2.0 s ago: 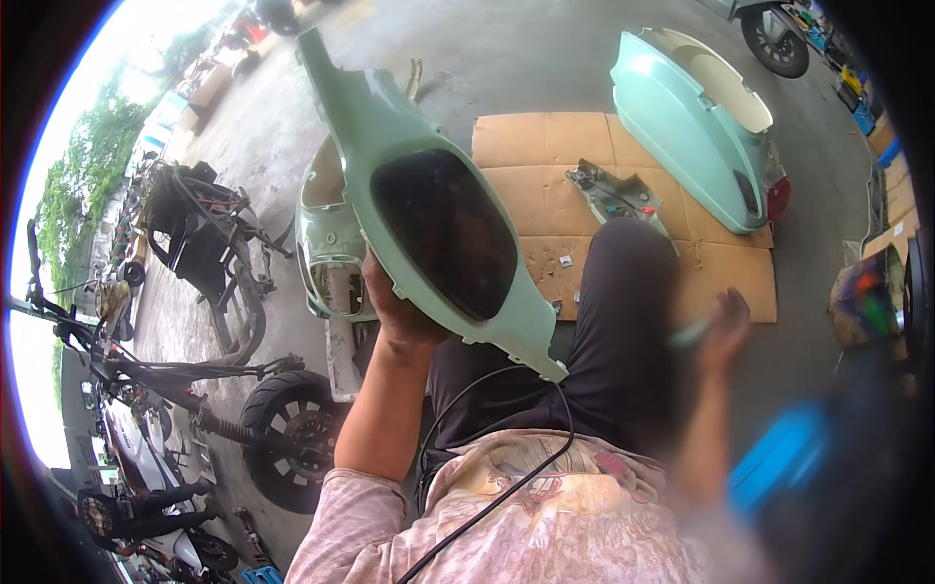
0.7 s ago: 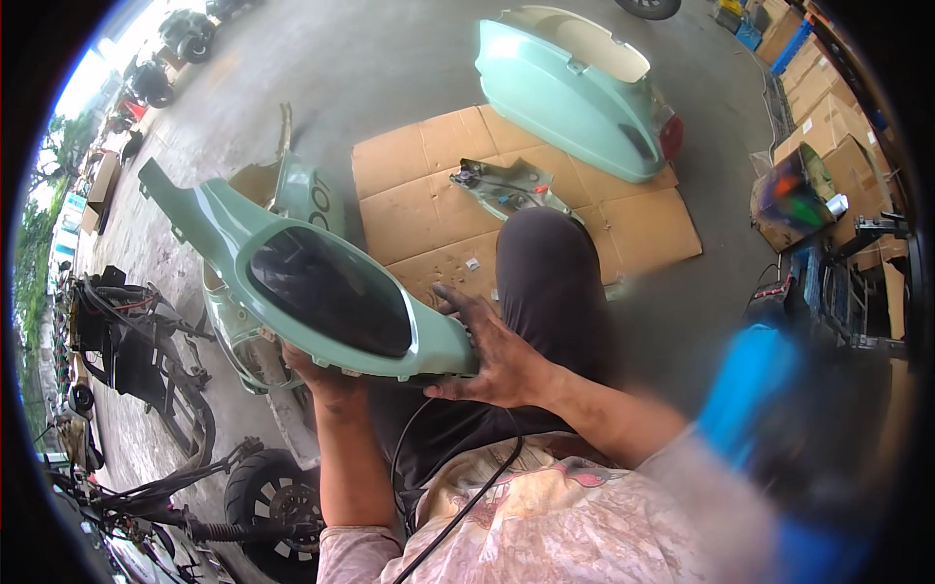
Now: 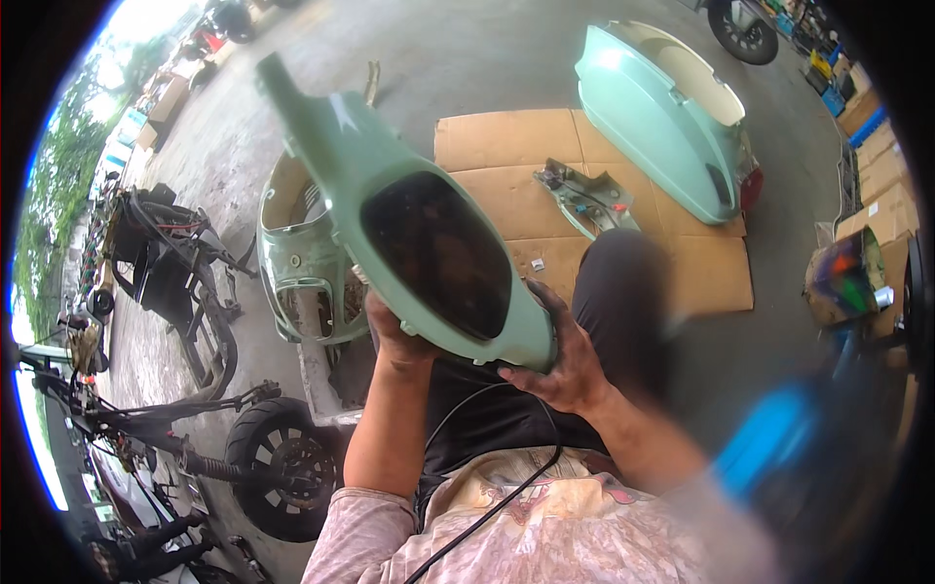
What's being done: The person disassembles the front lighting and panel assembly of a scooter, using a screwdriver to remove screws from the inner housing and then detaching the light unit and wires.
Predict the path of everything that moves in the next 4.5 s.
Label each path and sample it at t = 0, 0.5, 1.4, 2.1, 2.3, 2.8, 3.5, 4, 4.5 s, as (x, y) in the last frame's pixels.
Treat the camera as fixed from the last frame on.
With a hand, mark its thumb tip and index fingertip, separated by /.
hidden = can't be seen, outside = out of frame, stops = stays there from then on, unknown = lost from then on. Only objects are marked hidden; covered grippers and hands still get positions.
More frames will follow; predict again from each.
mint green headlight cowl with dark lens: (416, 241) (419, 198) (499, 388) (507, 384) (514, 397) stops
mint green handlebar housing with switches and wires: (587, 199) (587, 199) (593, 210) (572, 189) (569, 125) (509, 78) (496, 162) (557, 206) (564, 158)
left hand: (383, 287)/(413, 237) (481, 321)/(384, 206) (493, 460)/(505, 375) (495, 458)/(486, 412) (417, 391)/(385, 317) (346, 43)/(406, 11) (468, 106)/(479, 100) (568, 258)/(591, 242) (583, 190)/(582, 146)
right hand: (503, 379)/(532, 283) (662, 292)/(659, 282) (605, 275)/(616, 262) (607, 204)/(610, 199) (626, 169)/(625, 157) (591, 176)/(578, 143) (648, 379)/(662, 378) (627, 408)/(633, 402) (615, 414)/(630, 402)

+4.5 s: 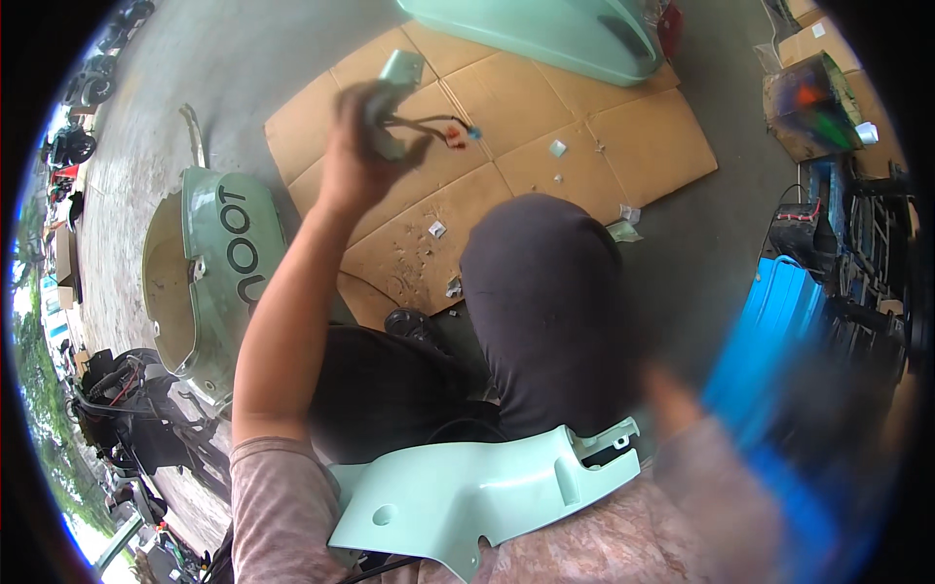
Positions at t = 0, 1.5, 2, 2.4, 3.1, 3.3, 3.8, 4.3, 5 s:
mint green handlebar housing with switches and wires: (392, 102) (308, 191) (306, 199) stops
long screwdriver with green and black handle: hidden (564, 147) (427, 164) (420, 168) (414, 172) (413, 171) (416, 173) (423, 164) (411, 174)
left hand: (423, 147)/(388, 89) (251, 175)/(258, 154) (230, 176)/(247, 164) (232, 174)/(248, 161) (233, 172)/(248, 163) (237, 174)/(250, 163) (238, 173)/(250, 161) (234, 173)/(251, 159) (240, 169)/(257, 157)
right hand: (600, 324)/(611, 305) (688, 238)/(667, 186) (506, 187)/(521, 137) (490, 191)/(508, 142) (485, 200)/(504, 145) (485, 200)/(503, 145) (487, 200)/(504, 146) (503, 150)/(525, 166) (493, 196)/(486, 143)

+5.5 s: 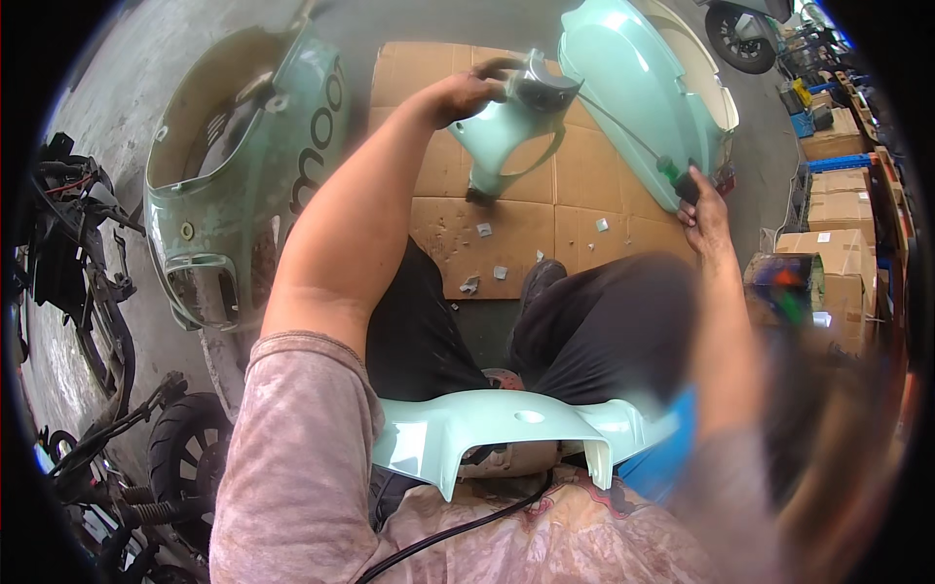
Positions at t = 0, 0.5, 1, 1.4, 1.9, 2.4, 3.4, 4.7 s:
mint green handlebar housing with switches and wires: (508, 124) (516, 131) (489, 128) (459, 121) (459, 128) (460, 130) stops
long screwdriver with green and black handle: (643, 146) (630, 149) (642, 158) (624, 153) stops
left hand: (504, 100)/(517, 69) (516, 86)/(516, 74) (484, 76)/(495, 78) (425, 71)/(443, 71) (431, 60)/(440, 59) (431, 62)/(438, 61) (440, 59)/(449, 77) (443, 63)/(449, 79)
right hand: (690, 171)/(689, 175) (689, 176)/(687, 180) (717, 192)/(716, 200) (716, 194)/(712, 207) (711, 188)/(708, 199) (710, 188)/(706, 198) (711, 196)/(701, 199) (730, 209)/(738, 183)

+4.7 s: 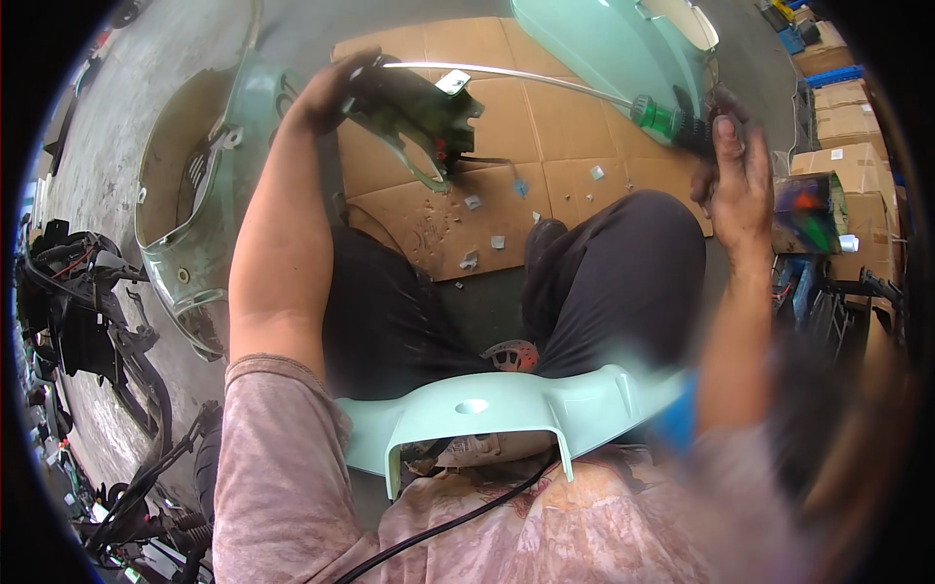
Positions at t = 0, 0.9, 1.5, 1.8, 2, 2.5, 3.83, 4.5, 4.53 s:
long screwdriver with green and black handle: (587, 91) (595, 91) (606, 119) (578, 145) (580, 146) (570, 138) (562, 154) (595, 136) (592, 130)
left hand: (378, 51)/(393, 64) (374, 49)/(391, 63) (373, 47)/(386, 63) (360, 51)/(374, 63) (355, 54)/(369, 65) (338, 58)/(352, 61) (331, 54)/(345, 60) (345, 68)/(349, 56) (342, 70)/(346, 59)
right hand: (716, 131)/(723, 101) (725, 140)/(728, 104) (726, 154)/(713, 146) (693, 166)/(684, 162) (690, 164)/(681, 161) (679, 163)/(674, 152) (650, 174)/(648, 174) (696, 182)/(726, 107) (697, 178)/(719, 105)

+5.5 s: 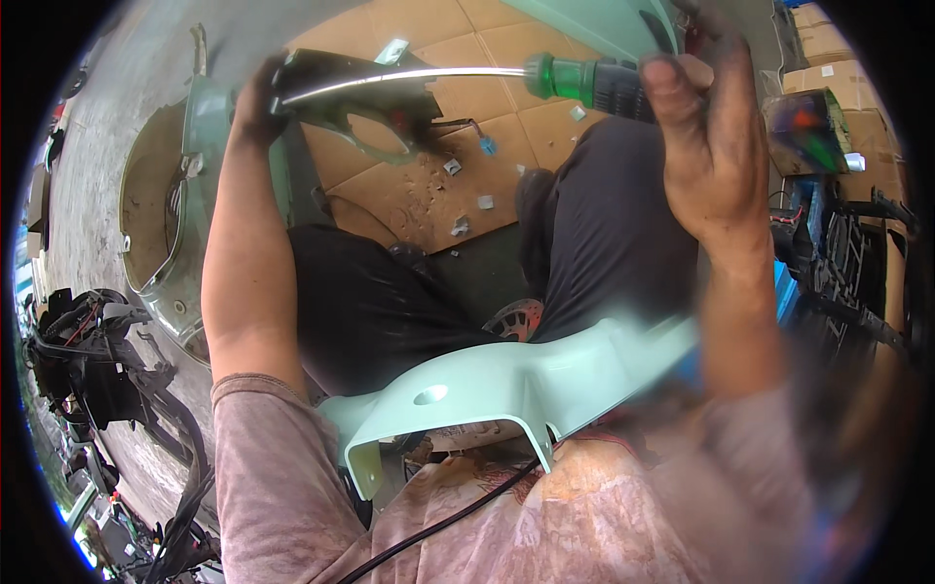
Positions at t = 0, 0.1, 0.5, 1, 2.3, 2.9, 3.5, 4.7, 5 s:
long screwdriver with green and black handle: (511, 72) (521, 69) (523, 68) (508, 85) (554, 69) (553, 67) (552, 68) (568, 46) (567, 52)
left hand: (281, 57)/(289, 55) (289, 59)/(294, 51) (291, 46)/(305, 49) (284, 61)/(291, 56) (288, 46)/(303, 52) (288, 47)/(300, 52) (286, 49)/(298, 54) (304, 44)/(318, 52) (305, 45)/(320, 51)
right hand: (625, 109)/(658, 2) (646, 118)/(676, 11) (663, 120)/(688, 25) (623, 126)/(630, 72) (651, 97)/(654, 78) (650, 94)/(655, 78) (650, 97)/(653, 80) (699, 63)/(708, 22) (695, 61)/(697, 36)

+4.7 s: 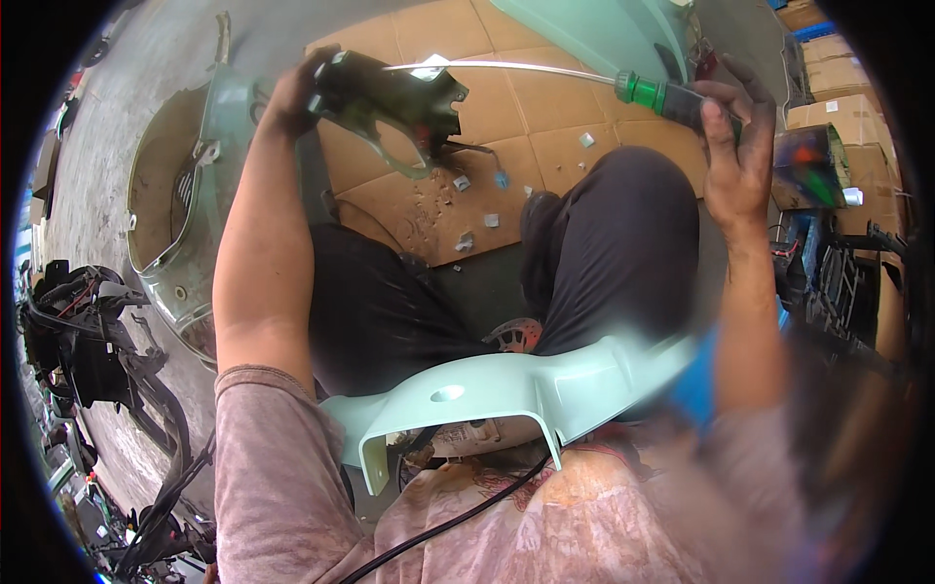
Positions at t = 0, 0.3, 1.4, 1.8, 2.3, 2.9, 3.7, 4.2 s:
mint green handlebar housing with switches and wires: (390, 105) (391, 108) (399, 102) (400, 102) (398, 103) (391, 102) (399, 97) (414, 95)
long screwdriver with green and black handle: (587, 76) (585, 81) (596, 74) (598, 83) (594, 99) (632, 114) (558, 176) hidden
left hand: (332, 48)/(344, 57) (333, 49)/(346, 56) (346, 63)/(355, 50) (343, 50)/(356, 49) (346, 69)/(353, 50) (329, 47)/(341, 55) (341, 44)/(347, 43) (359, 38)/(367, 41)
right hand: (707, 99)/(718, 60) (703, 97)/(707, 72) (720, 118)/(736, 71) (713, 123)/(729, 72) (692, 110)/(718, 83) (713, 157)/(700, 156) (674, 344)/(673, 346) (654, 192)/(653, 194)

